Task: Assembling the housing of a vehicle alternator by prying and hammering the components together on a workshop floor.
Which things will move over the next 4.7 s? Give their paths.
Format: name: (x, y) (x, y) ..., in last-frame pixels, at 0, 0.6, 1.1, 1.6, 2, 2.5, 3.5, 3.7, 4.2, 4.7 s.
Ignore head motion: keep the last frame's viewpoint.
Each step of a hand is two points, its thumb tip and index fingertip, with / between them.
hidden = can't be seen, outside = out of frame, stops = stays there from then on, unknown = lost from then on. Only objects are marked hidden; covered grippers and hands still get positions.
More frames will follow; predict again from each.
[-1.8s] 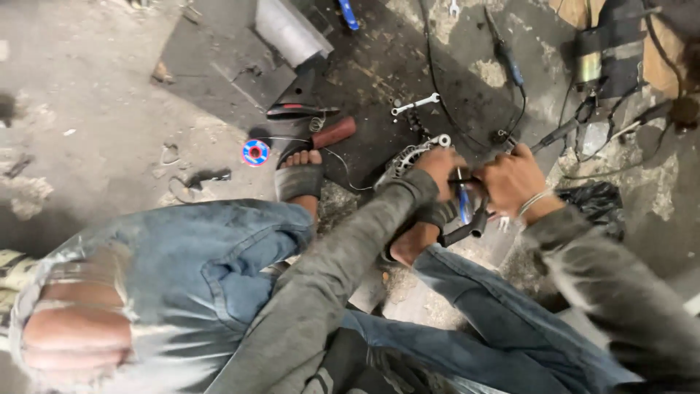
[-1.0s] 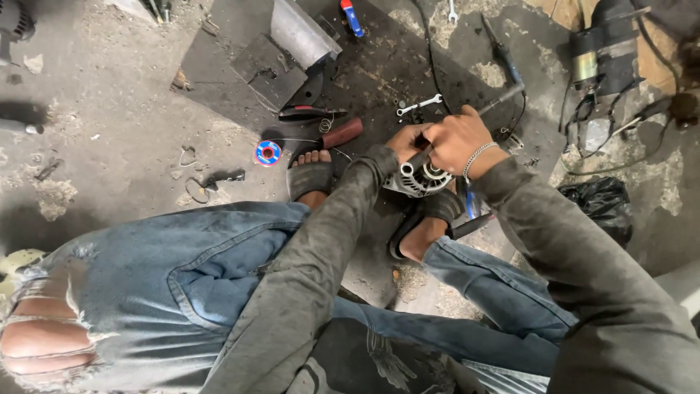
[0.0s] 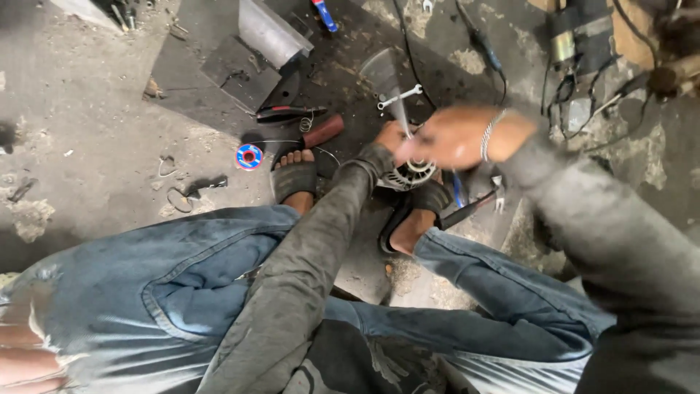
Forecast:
silver alternator: (410, 169) (412, 164) (411, 168) (406, 167) (404, 176) (394, 181) (409, 164) (395, 169) (397, 171) (408, 170)
Y-shaped socket wrench: (413, 138) (429, 124) (417, 132) (413, 133) (414, 137) (400, 145) (416, 122) (397, 134) (397, 136) (402, 132)
left hand: (415, 142)/(417, 133) (429, 140)/(424, 142) (419, 137)/(424, 134) (423, 144)/(409, 144) (424, 156)/(415, 149) (357, 152)/(370, 141) (413, 136)/(402, 151) (402, 145)/(409, 143) (409, 141)/(405, 144) (406, 150)/(404, 149)
right hand: (402, 150)/(435, 157) (413, 112)/(437, 113) (410, 142)/(433, 130) (404, 143)/(428, 147) (412, 157)/(406, 164) (367, 160)/(391, 154) (424, 119)/(425, 92) (416, 173)/(415, 156) (417, 161)/(415, 139) (428, 144)/(407, 124)

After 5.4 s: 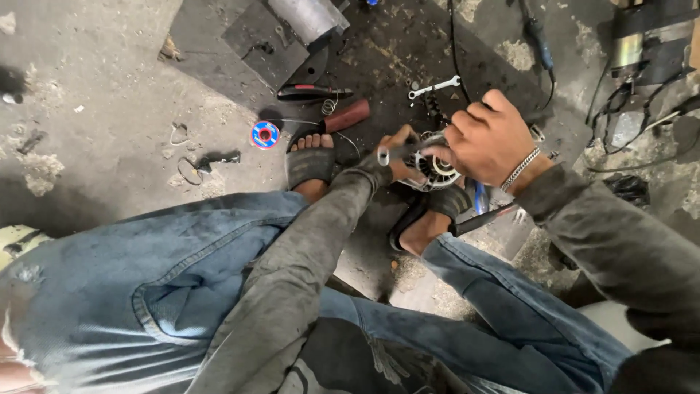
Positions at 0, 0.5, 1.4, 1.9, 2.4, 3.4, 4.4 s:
silver alternator: (432, 167) (437, 167) (432, 166) (422, 159) (430, 161) (417, 162) (421, 175)
Y-shaped socket wrench: (454, 140) (461, 146) (466, 138) (451, 133) (467, 138) (448, 122) (451, 146)
left hand: (425, 178)/(416, 142) (433, 173)/(423, 154) (432, 190)/(418, 146) (432, 178)/(414, 135) (435, 185)/(419, 136) (419, 160)/(413, 150) (424, 199)/(413, 152)
right hand: (425, 146)/(461, 135) (428, 157)/(457, 149) (437, 148)/(449, 147) (418, 128)/(436, 135) (439, 147)/(446, 145) (416, 126)/(424, 123) (427, 147)/(435, 153)

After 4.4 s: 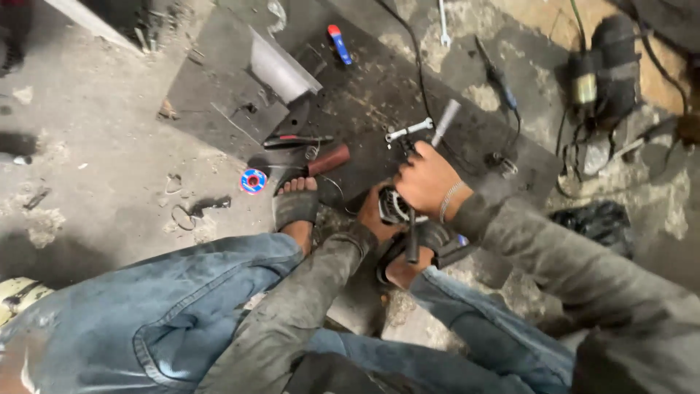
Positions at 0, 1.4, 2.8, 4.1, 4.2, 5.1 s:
silver alternator: (399, 204) (403, 205) (423, 197) stops
Y-shaped socket wrench: (419, 175) (418, 176) (480, 213) (484, 218) (487, 213) (490, 204)
left hand: (404, 226)/(390, 183) (409, 225)/(387, 178) (435, 214)/(425, 185) (427, 228)/(418, 178) (428, 227)/(418, 177) (427, 229)/(406, 165)
right hand: (397, 177)/(405, 182) (384, 180)/(401, 181) (461, 210)/(474, 216) (464, 213)/(475, 222) (460, 210)/(473, 220) (461, 201)/(473, 206)

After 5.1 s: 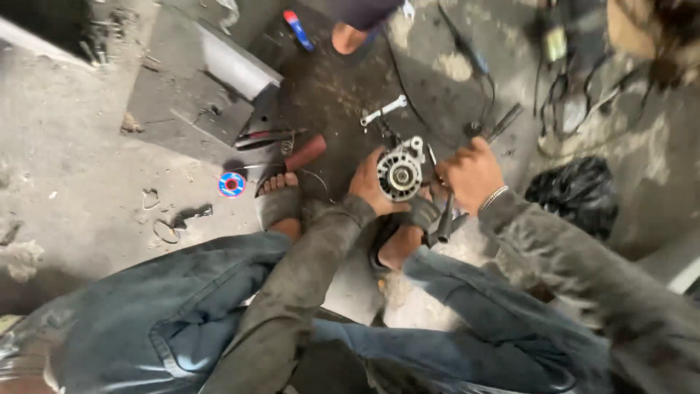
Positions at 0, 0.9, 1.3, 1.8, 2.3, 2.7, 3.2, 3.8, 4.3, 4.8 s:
silver alternator: (400, 173) (390, 179) (388, 179) (378, 181) (410, 165) (403, 171) (403, 171) (401, 173) (403, 156) (400, 171)
Y-shaped socket wrench: (464, 170) (393, 146) (400, 145) (395, 150) (486, 187) (475, 180) (467, 172) (462, 173) (464, 157) (453, 143)
left hand: (409, 204)/(379, 145) (401, 204)/(375, 158) (400, 202)/(373, 152) (388, 192)/(373, 155) (420, 186)/(414, 158) (401, 211)/(398, 143) (400, 203)/(392, 147) (401, 203)/(388, 149) (407, 195)/(389, 141) (412, 192)/(400, 137)
right hand: (435, 171)/(448, 174) (375, 151)/(382, 154) (382, 148)/(390, 154) (371, 139)/(376, 139) (459, 186)/(472, 188) (450, 182)/(462, 185) (447, 176)/(458, 180) (443, 171)/(443, 170) (443, 162)/(447, 159) (425, 147)/(439, 145)

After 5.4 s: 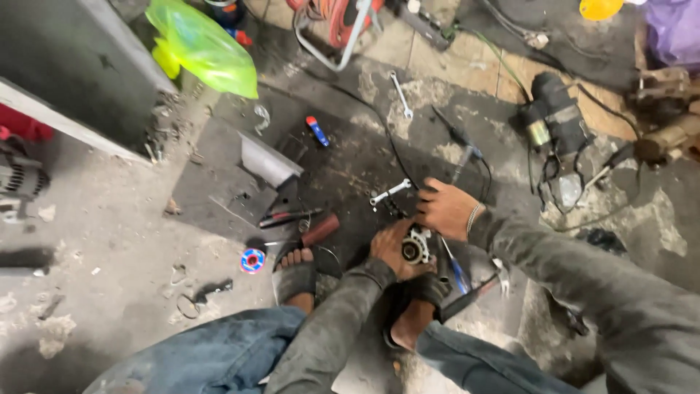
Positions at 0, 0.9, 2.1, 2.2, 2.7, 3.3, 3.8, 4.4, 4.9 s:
Y-shaped socket wrench: (442, 208) (439, 214) (467, 209) (466, 221) (453, 256) (449, 260) (451, 260) (446, 285) (460, 287)
left hand: (429, 264)/(415, 223) (421, 258)/(409, 217) (414, 274)/(401, 221) (412, 273)/(400, 222) (408, 270)/(398, 220) (411, 269)/(402, 220) (416, 275)/(403, 220) (423, 282)/(404, 233) (423, 280)/(406, 232)
right hand: (423, 222)/(426, 220) (428, 219)/(424, 211) (443, 225)/(448, 215) (440, 241)/(449, 232) (430, 270)/(439, 267) (427, 272)/(435, 267) (426, 268)/(436, 261) (425, 271)/(424, 265) (441, 287)/(448, 289)

